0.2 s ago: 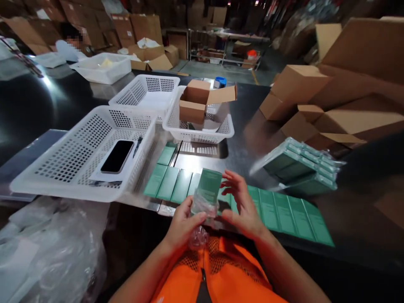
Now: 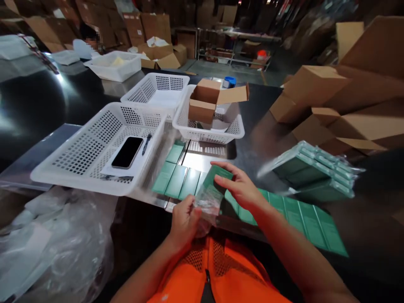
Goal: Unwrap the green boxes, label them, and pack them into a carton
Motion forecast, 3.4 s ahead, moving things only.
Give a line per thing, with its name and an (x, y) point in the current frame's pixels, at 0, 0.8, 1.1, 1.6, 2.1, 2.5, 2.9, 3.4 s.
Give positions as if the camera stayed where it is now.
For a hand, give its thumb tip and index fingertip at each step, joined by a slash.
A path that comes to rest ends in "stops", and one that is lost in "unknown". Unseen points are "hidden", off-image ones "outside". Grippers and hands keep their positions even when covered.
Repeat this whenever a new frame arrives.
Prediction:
green box: (213, 187) (195, 151) (184, 155) stops
green box: hidden hidden hidden (294, 164) (255, 169) (217, 203) (221, 200) (223, 203)
bunch of clear plastic wrappers: (203, 215) (203, 255) (186, 275) (204, 250) (218, 229) (220, 222) (219, 224) (216, 231)
left hand: (200, 208)/(200, 214) (188, 246)/(182, 258) (189, 300)/(195, 263) unknown
right hand: (213, 175)/(210, 164) (194, 137)/(198, 138) (185, 145)/(190, 142) (291, 164)/(297, 148) (272, 181)/(292, 162) (225, 230)/(235, 193) (229, 226)/(239, 203) (240, 211)/(239, 181)

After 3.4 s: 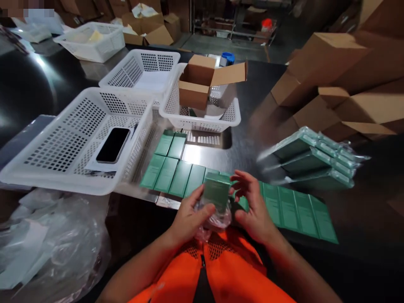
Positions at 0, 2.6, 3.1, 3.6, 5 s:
green box: (216, 195) (189, 150) stops
green box: hidden (209, 180) (221, 175) (221, 189) (203, 153)
right hand: (229, 211)/(230, 175) (211, 228)/(221, 188) (217, 211)/(223, 193) (235, 212)/(245, 176) (329, 190)/(330, 182)

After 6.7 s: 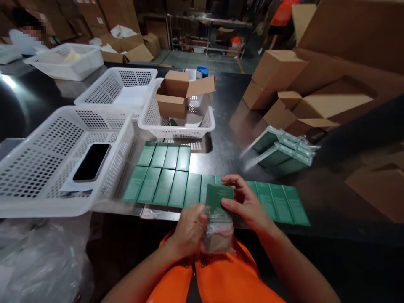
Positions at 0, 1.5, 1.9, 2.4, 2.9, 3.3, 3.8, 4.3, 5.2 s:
green box: (219, 209) (195, 160) stops
green box: hidden (280, 157) (203, 196) (213, 206) (217, 206) (217, 205) (223, 181) (215, 171) (208, 161)
bunch of clear plastic wrappers: (207, 240) hidden (196, 219) (207, 230) (205, 238) (205, 222) (189, 212) (206, 271) (200, 229)
right hand: (222, 198)/(223, 181) (275, 163)/(272, 159) (197, 233)/(210, 189) (216, 223)/(224, 226) (224, 210)/(219, 185) (221, 191)/(216, 190) (228, 157)/(223, 165) unknown

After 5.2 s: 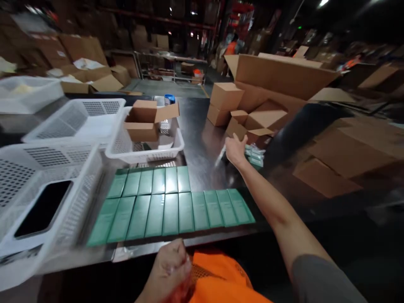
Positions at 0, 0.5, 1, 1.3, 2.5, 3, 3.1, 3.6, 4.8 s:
green box: (231, 153) (203, 159) (203, 159) (203, 159) (203, 159) (203, 159) (203, 159) (203, 159) (205, 176)
green box: hidden hidden (243, 157) (238, 163) (199, 218) (208, 174) (204, 177) hidden (196, 177)
bunch of clear plastic wrappers: (178, 250) (175, 235) (153, 241) (155, 244) (196, 256) (197, 239) (191, 242) (181, 269) (185, 277)
right hand: (229, 147)/(227, 142) (210, 166)/(205, 164) (238, 151)/(236, 144) (237, 161)/(237, 155) unknown

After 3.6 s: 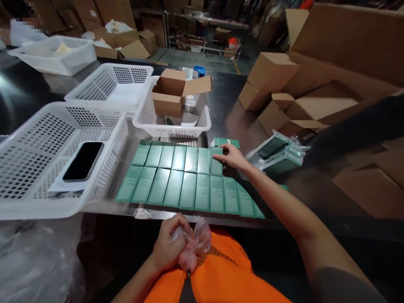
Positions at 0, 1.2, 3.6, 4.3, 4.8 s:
green box: (225, 143) (226, 162) stops
green box: hidden hidden (246, 200) (242, 162) (244, 164)
bunch of clear plastic wrappers: (194, 243) (198, 252) (238, 247) (206, 220) (202, 219)
clear plastic wrapper: hidden hidden (250, 224) (226, 186) (201, 176)
left hand: (184, 237)/(185, 237) (207, 283)/(184, 266) (242, 213)/(230, 223) (208, 194)/(204, 191) unknown

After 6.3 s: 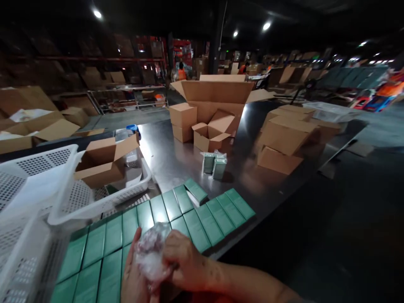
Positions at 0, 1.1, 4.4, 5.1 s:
green box: (219, 167) (219, 167) hidden (188, 243)
bunch of clear plastic wrappers: (153, 254) (162, 245) hidden hidden
left hand: (157, 244)/(141, 229) (164, 253)/(151, 272) (198, 201)/(199, 204) (161, 206)/(166, 204)
right hand: (156, 271)/(166, 267) (172, 241)/(181, 254) unknown

